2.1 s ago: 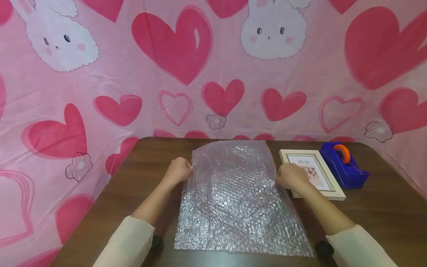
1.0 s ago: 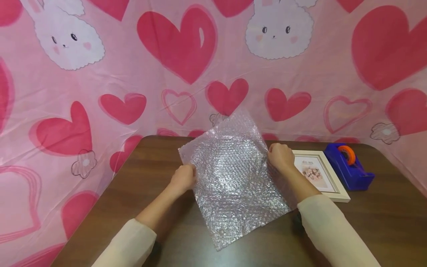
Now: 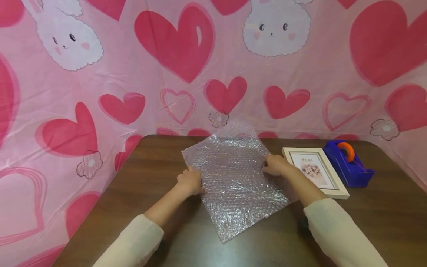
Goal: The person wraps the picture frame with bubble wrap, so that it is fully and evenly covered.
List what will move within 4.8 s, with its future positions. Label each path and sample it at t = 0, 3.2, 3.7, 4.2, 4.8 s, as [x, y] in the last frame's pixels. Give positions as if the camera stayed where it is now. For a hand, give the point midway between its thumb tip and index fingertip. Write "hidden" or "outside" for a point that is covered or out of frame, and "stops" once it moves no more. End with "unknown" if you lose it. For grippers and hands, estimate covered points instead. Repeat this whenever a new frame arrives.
cream picture frame: [314, 171] [323, 151] [325, 140] [318, 122] [274, 128]
left hand: [201, 188] [301, 167] [305, 152] [295, 139] [251, 140]

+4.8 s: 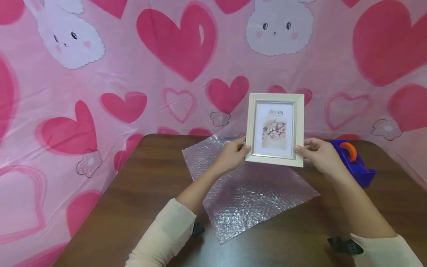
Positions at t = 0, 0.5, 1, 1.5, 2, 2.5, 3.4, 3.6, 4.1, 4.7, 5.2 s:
bubble wrap sheet: [239, 182] [239, 182] [239, 182] [239, 182] [239, 182] [239, 182] [239, 182] [239, 182] [239, 182] [237, 187] [234, 167]
cream picture frame: [275, 130] [250, 142] [239, 158] [237, 164] stops
left hand: [251, 140] [229, 152] [220, 170] [217, 176] [218, 174] [218, 175] [221, 170] stops
right hand: [299, 147] [271, 159] [259, 173] [254, 178] [257, 177] [256, 178] [258, 182] [256, 184] [252, 219] [240, 220] [246, 192]

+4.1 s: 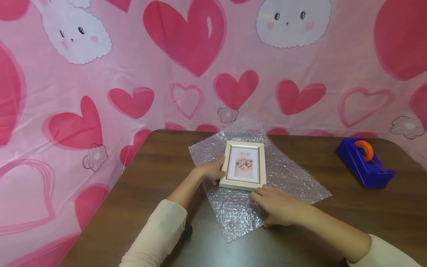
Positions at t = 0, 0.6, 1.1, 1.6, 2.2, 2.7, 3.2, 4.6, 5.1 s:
bubble wrap sheet: [244, 192] [244, 191] [244, 170] stops
right hand: [259, 219] [247, 220] [253, 192] [256, 170] [255, 162] [254, 164] [255, 167] [267, 136] [262, 132]

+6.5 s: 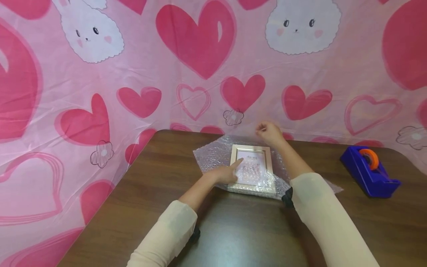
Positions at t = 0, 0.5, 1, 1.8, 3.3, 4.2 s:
right hand: [258, 132] [259, 135] [256, 148] [258, 170] [262, 177] [323, 176]

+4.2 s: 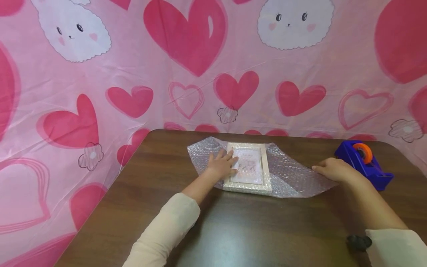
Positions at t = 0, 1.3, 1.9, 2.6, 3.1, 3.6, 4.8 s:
bubble wrap sheet: [249, 168] [249, 168] [248, 168] [241, 167] stops
right hand: [317, 172] [327, 171] [305, 155] [270, 148] [263, 150] [260, 154] [253, 173]

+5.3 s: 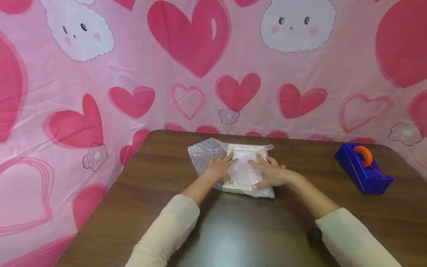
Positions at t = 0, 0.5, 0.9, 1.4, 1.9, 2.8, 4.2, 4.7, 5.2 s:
left hand: [234, 170] [235, 170] [235, 169] [227, 154] [187, 146] [197, 154] [221, 138] [236, 140] [249, 143]

